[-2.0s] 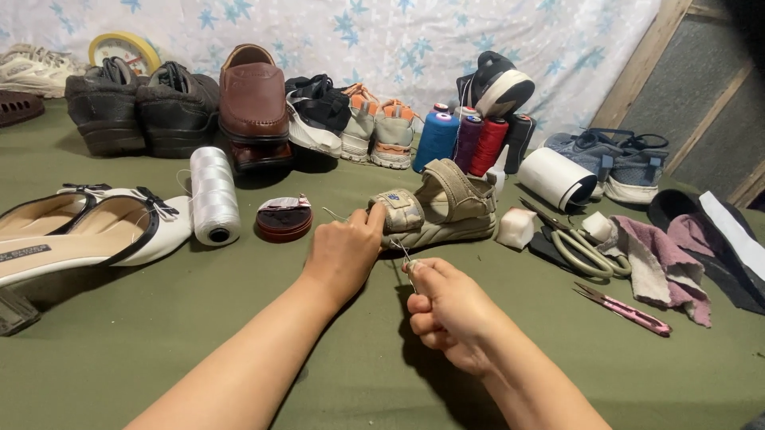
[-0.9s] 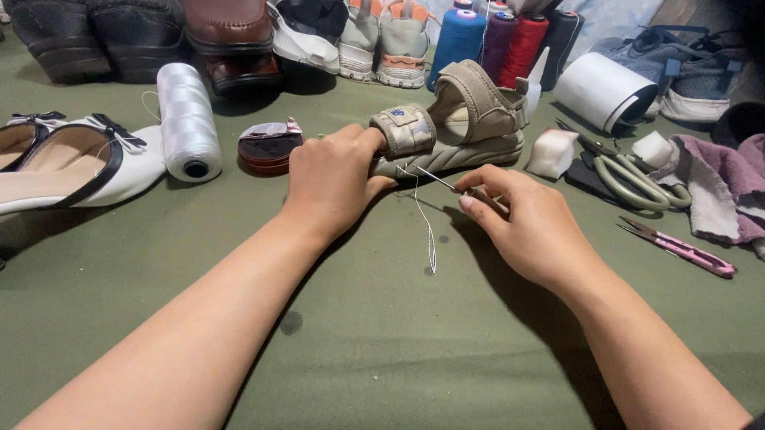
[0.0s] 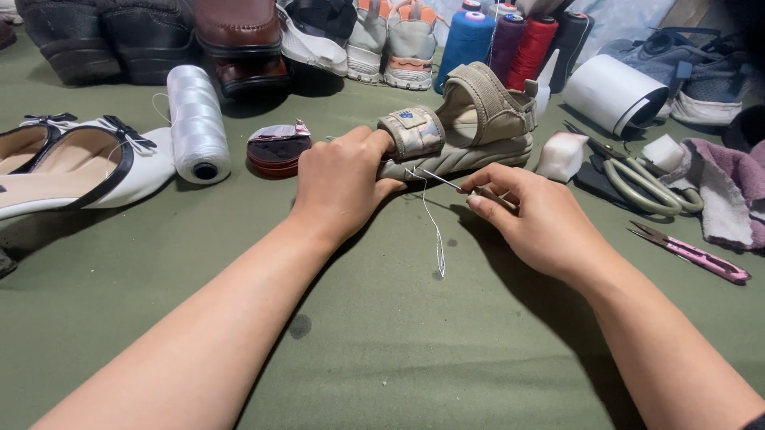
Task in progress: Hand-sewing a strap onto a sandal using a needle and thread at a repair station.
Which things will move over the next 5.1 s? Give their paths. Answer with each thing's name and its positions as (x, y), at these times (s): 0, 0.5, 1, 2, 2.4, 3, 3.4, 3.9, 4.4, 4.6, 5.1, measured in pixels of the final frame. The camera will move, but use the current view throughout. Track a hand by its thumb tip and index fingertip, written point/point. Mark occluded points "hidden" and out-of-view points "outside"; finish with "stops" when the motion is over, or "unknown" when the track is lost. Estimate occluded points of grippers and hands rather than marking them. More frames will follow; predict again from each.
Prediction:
wooden-handled sewing awl: (480, 197) (478, 187) (465, 179) (464, 153) (463, 151) (465, 178) (469, 193) (470, 195) (565, 210) (606, 233) (606, 233)
length of white thread: (435, 226) (437, 226) (438, 226) (437, 227) (438, 226) (436, 227) (435, 226) (434, 224) (471, 200) (471, 200) (423, 186)
right hand: (474, 199)/(465, 187) (473, 185)/(456, 178) (458, 170)/(440, 183) (467, 145)/(457, 163) (473, 140)/(460, 160) (466, 176)/(463, 183) (471, 191)/(465, 197) (469, 190)/(464, 199) (567, 201)/(564, 192) (504, 191)/(501, 166) (440, 180)/(431, 194)

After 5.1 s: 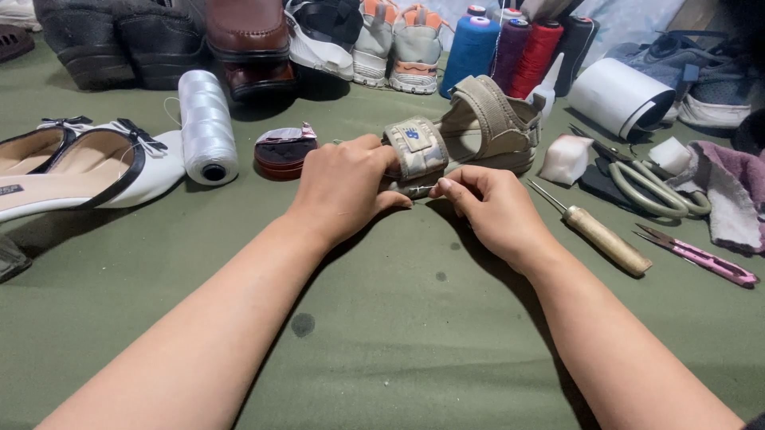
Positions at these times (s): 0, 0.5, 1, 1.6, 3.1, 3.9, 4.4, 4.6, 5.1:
length of white thread: (427, 189) (430, 192) (431, 188) (434, 186) (427, 192) (444, 185) (446, 186) (446, 185) (448, 179)
left hand: (394, 203)/(389, 169) (391, 179)/(390, 174) (376, 165)/(377, 168) (371, 155)/(367, 163) (366, 152)/(358, 159) (370, 154)/(359, 160) (370, 157)/(357, 161) (371, 153)/(359, 160) (381, 141)/(384, 150)
right hand: (444, 183)/(435, 196) (442, 185)/(437, 194) (450, 180)/(445, 190) (455, 180)/(452, 192) (449, 186)/(444, 197) (480, 177)/(472, 191) (482, 177)/(477, 194) (482, 177)/(477, 194) (473, 154)/(469, 182)

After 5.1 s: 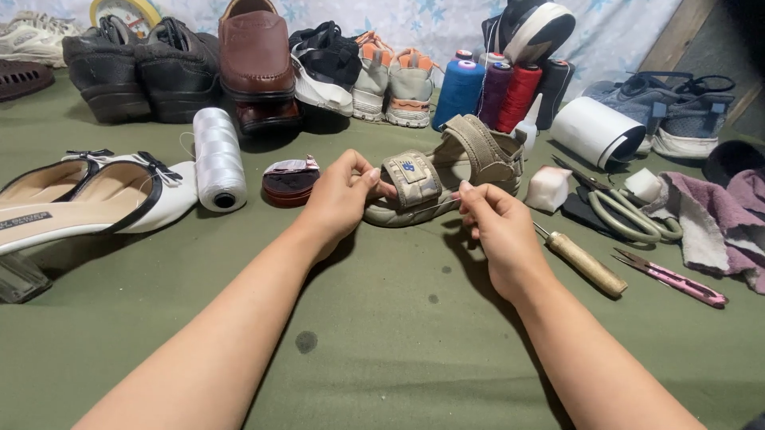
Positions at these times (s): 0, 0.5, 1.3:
length of white thread: (440, 208) (432, 221) (431, 222)

